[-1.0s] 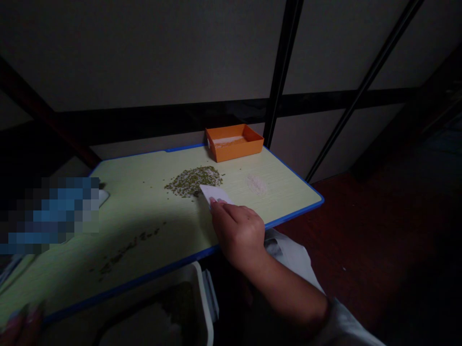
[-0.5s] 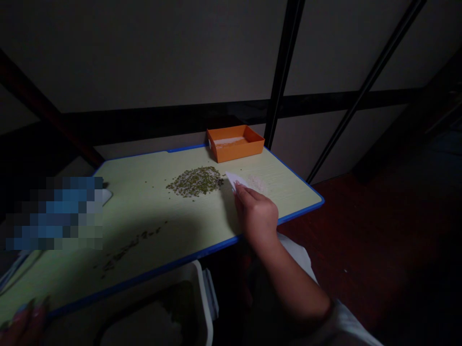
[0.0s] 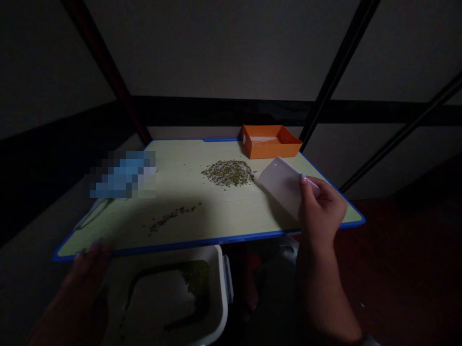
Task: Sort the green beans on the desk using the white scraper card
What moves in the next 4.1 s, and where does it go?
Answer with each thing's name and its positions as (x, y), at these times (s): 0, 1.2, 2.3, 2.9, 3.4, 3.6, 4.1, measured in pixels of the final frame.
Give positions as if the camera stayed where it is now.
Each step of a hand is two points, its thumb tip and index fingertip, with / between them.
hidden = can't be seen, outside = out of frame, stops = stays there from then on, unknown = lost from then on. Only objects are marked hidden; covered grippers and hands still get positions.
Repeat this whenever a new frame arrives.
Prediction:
white scraper card: (284, 185) (206, 204) (217, 210) (211, 212) (190, 232) (199, 221) (212, 212)
left hand: (106, 287)/(104, 252) (97, 297)/(106, 258) (96, 299)/(105, 259) (99, 296)/(105, 258) stops
right hand: (302, 177)/(296, 180) (216, 188)/(215, 187) (225, 191)/(228, 193) (221, 194)/(222, 195) (198, 207)/(198, 211) (211, 199)/(212, 201) (221, 193)/(224, 195)

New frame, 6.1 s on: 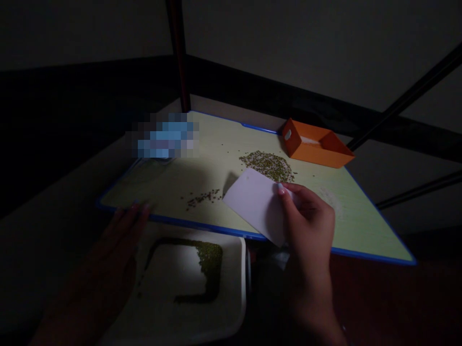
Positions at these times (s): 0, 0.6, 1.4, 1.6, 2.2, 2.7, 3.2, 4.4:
white scraper card: (259, 202) (268, 198) (249, 205) (242, 211) (249, 203) (246, 202) (234, 214) (214, 211)
right hand: (278, 188)/(273, 189) (290, 182)/(287, 184) (267, 187)/(263, 190) (258, 190)/(255, 192) (268, 186)/(264, 188) (264, 186)/(260, 187) (251, 192)/(249, 193) (232, 191)/(228, 190)

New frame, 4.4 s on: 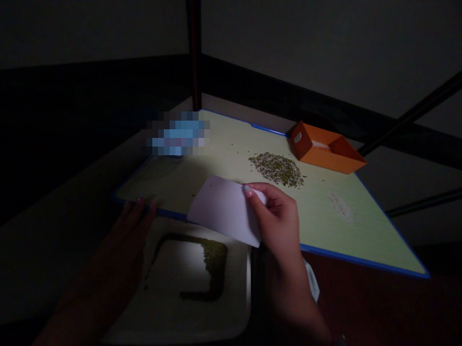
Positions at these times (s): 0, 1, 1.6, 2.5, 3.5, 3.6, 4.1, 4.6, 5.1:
white scraper card: (227, 210) (278, 194) (269, 192) (261, 199) (268, 204) (270, 203) (276, 201) (284, 201) (261, 206)
right hand: (245, 190)/(240, 189) (303, 180)/(301, 183) (289, 181)/(285, 179) (279, 184)/(275, 182) (290, 191)/(289, 193) (291, 189)/(290, 192) (300, 187)/(299, 189) (306, 185)/(306, 186) (285, 210)/(280, 191)

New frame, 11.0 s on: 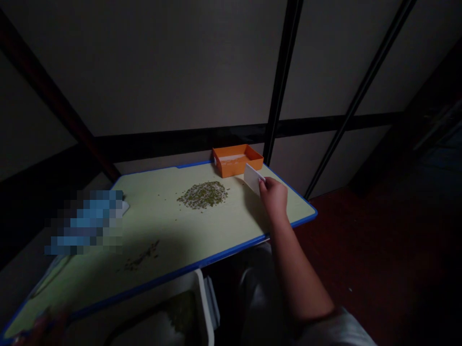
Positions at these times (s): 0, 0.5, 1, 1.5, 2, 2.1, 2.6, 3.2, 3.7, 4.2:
white scraper card: (253, 180) (248, 175) (184, 211) (164, 238) (185, 237) (185, 237) (180, 239) (177, 241) (168, 255) (180, 240)
right hand: (261, 181)/(256, 183) (253, 175)/(253, 182) (203, 200)/(206, 205) (173, 229)/(182, 215) (191, 228)/(195, 215) (190, 228)/(195, 215) (185, 229)/(190, 217) (184, 231)/(188, 218) (177, 242)/(178, 229) (186, 231)/(191, 217)

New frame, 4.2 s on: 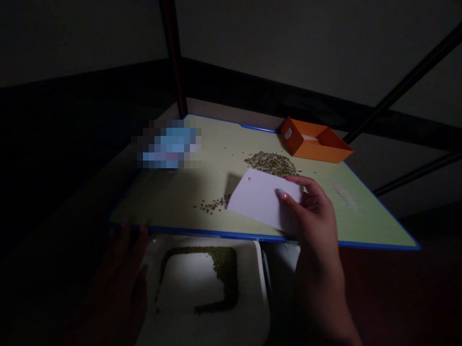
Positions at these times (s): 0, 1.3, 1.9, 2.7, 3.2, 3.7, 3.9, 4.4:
white scraper card: (264, 199) (248, 210) (272, 190) (256, 200) (258, 201) (265, 206) (268, 203) (263, 203)
right hand: (276, 193)/(284, 180) (263, 201)/(268, 188) (284, 186)/(292, 175) (268, 194)/(273, 181) (271, 196)/(278, 182) (277, 197)/(283, 184) (280, 195)/(286, 183) (274, 195)/(280, 183)

